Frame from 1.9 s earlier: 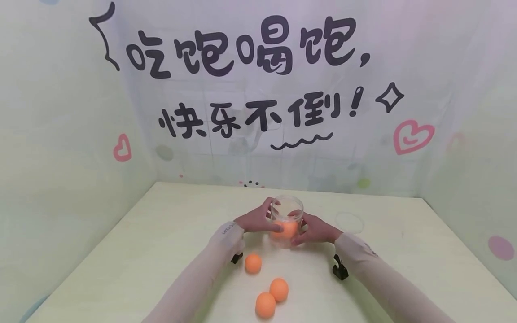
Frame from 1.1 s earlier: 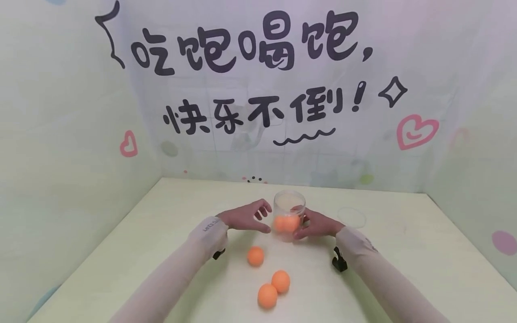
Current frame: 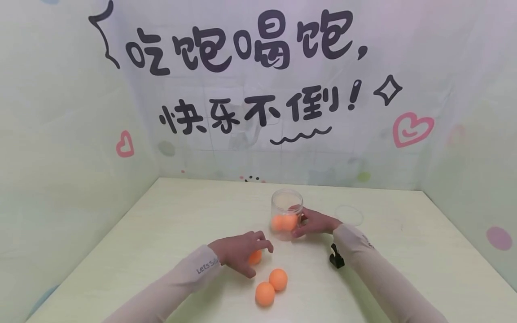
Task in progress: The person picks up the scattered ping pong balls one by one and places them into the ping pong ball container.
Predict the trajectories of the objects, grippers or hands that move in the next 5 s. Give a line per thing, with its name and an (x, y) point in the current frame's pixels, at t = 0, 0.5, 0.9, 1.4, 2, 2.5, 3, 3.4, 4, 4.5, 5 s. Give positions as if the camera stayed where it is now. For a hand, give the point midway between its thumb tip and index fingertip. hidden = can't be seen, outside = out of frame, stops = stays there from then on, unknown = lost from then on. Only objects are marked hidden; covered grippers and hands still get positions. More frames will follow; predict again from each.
orange ping pong ball: (254, 256) (254, 256) (254, 258) (254, 257) (254, 241) (260, 223) (259, 210) (264, 198) (282, 189) (288, 191) (287, 196)
left hand: (255, 262) (250, 263) (248, 261) (248, 260) (250, 244) (257, 226) (256, 213) (261, 201) (279, 193) (284, 195) (283, 200)

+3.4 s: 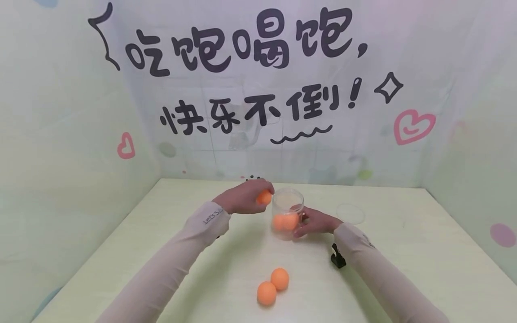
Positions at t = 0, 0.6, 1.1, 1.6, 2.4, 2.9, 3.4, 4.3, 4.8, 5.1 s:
orange ping pong ball: (264, 197) (282, 188) (289, 191) (287, 195) (288, 202) (284, 208) stops
left hand: (261, 201) (279, 192) (285, 194) (284, 199) (285, 199) (286, 200) (284, 196) (260, 195) (247, 206) (244, 215)

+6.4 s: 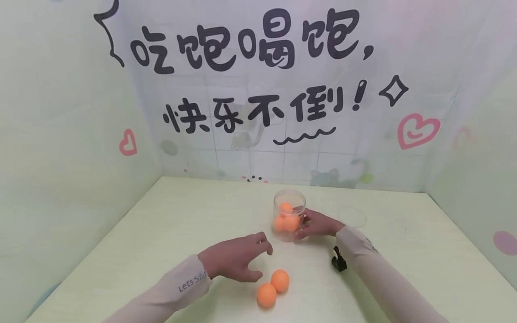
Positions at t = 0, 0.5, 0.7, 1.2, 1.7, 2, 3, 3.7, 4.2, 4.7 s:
orange ping pong ball: (267, 295) (266, 296) (267, 295) (265, 297) (264, 299) (263, 299) (256, 275) (250, 238) (250, 212) (259, 200)
left hand: (257, 264) (261, 294) (260, 297) (257, 299) (257, 301) (257, 300) (249, 275) (244, 241) (245, 215) (254, 202)

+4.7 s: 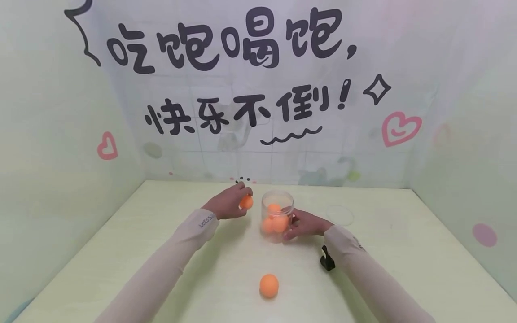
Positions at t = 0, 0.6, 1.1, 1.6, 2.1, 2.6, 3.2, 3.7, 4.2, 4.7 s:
orange ping pong ball: (246, 202) (250, 192) (261, 185) (279, 193) (282, 200) (281, 201) (284, 208) stops
left hand: (241, 204) (245, 194) (257, 188) (273, 196) (276, 202) (276, 202) (277, 202) (273, 198) (259, 196) (250, 203)

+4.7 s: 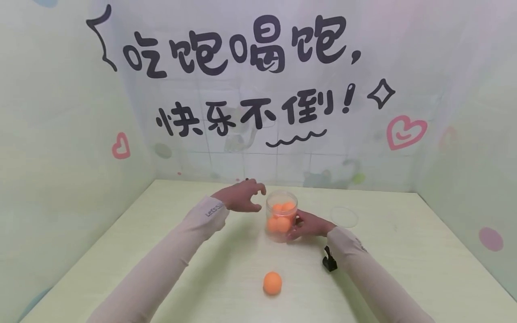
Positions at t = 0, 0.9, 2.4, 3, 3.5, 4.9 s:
orange ping pong ball: (272, 284) (272, 284) (272, 284) (269, 276) (260, 255) (244, 212)
left hand: (255, 203) (255, 243) (266, 286) (262, 278) (254, 257) (239, 214)

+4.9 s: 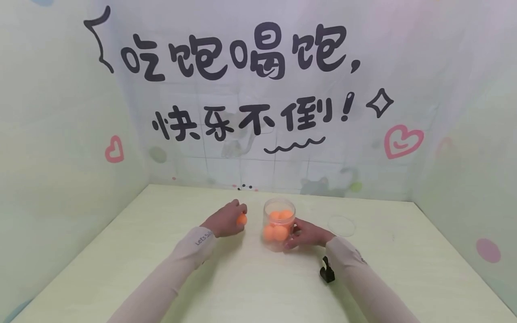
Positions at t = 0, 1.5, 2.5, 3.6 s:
orange ping pong ball: (241, 219) (268, 196) (276, 208) (274, 218)
left hand: (236, 220) (265, 198) (273, 207) (258, 200)

